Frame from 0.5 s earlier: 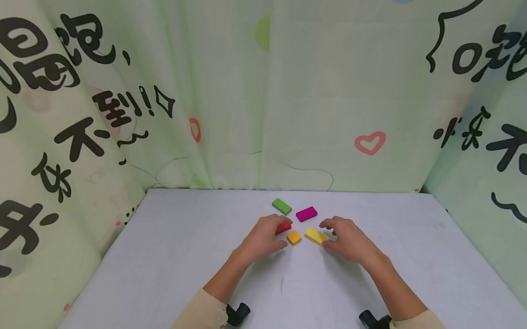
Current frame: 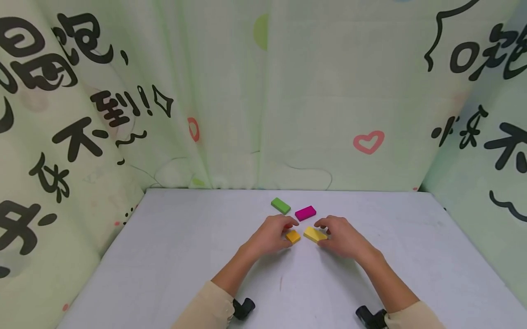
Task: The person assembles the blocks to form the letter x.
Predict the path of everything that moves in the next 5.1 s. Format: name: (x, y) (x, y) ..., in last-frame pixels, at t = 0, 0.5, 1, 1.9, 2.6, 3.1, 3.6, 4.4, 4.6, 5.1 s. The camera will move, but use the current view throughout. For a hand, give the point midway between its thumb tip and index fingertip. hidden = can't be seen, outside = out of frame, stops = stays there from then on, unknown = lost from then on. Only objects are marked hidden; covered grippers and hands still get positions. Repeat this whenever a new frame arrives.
small orange square block: (293, 237) (293, 236) (294, 236) (289, 243) (290, 255) stops
yellow rectangular block: (315, 236) (315, 235) (315, 235) (314, 234) (314, 235) (314, 235) (314, 235) (315, 241) (314, 244) (313, 249)
left hand: (302, 233) (304, 235) (303, 235) (300, 244) (300, 258) (300, 258) (299, 255) (291, 265) (290, 269) (289, 273)
right hand: (322, 235) (320, 236) (320, 235) (318, 234) (318, 234) (318, 234) (318, 233) (318, 238) (318, 241) (316, 246)

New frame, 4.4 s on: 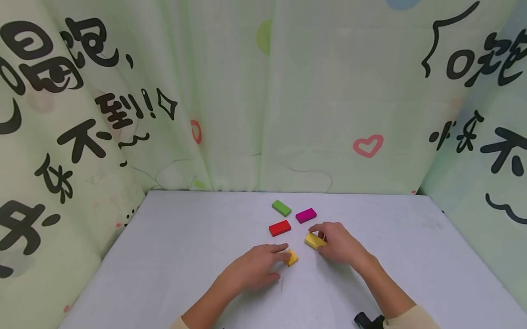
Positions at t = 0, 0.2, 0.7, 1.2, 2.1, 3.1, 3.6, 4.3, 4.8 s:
yellow rectangular block: (315, 242) (315, 245) (314, 250) (314, 261) (307, 270) (302, 271) stops
left hand: (292, 266) (291, 270) (290, 274) (290, 277) unknown
right hand: (319, 240) (319, 243) (317, 248) (317, 258) (310, 269) (305, 269) (304, 265) (311, 259) (307, 265)

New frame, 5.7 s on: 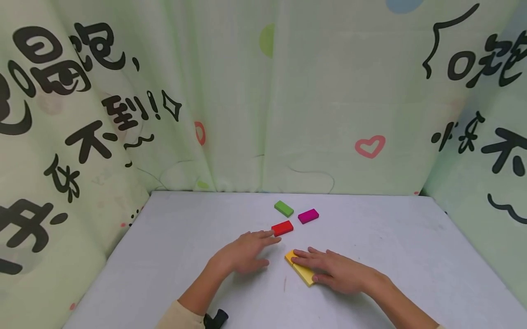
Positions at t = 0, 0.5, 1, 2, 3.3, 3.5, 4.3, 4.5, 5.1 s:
red rectangular block: (282, 228) (282, 228) (283, 228) (285, 227) (280, 233) (279, 234) (274, 243) (274, 245) (275, 255)
left hand: (282, 249) (287, 236) (293, 228) (293, 229) (288, 235) (288, 236) (284, 245) (283, 247) (284, 256)

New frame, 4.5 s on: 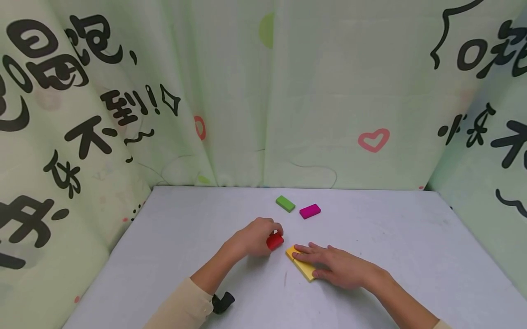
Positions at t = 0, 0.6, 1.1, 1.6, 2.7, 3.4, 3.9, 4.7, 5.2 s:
red rectangular block: (275, 241) (276, 251) (278, 257) (278, 261) (276, 264) (280, 264) stops
left hand: (284, 243) (285, 252) (287, 259) stops

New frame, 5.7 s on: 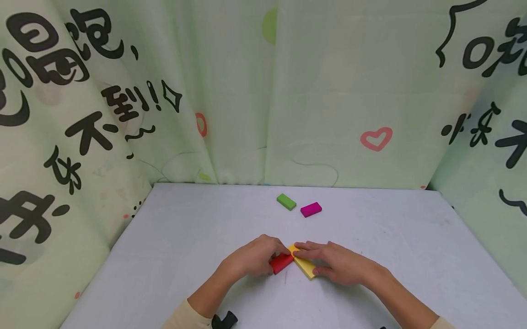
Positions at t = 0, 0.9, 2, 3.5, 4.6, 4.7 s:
right hand: (310, 261) (315, 246) (321, 229) (318, 208) (312, 210) (312, 210)

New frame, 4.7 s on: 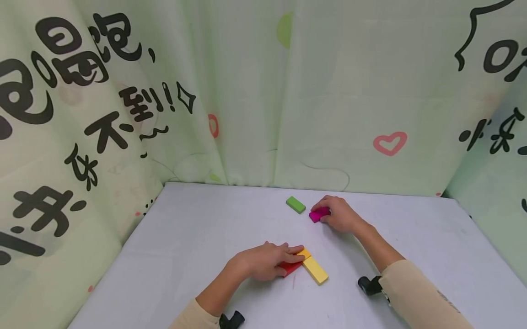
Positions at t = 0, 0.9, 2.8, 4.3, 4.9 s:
magenta rectangular block: (319, 215) (322, 220) (318, 241) (315, 244) (315, 244)
right hand: (322, 214) (325, 219) (320, 241) (316, 246) (316, 247)

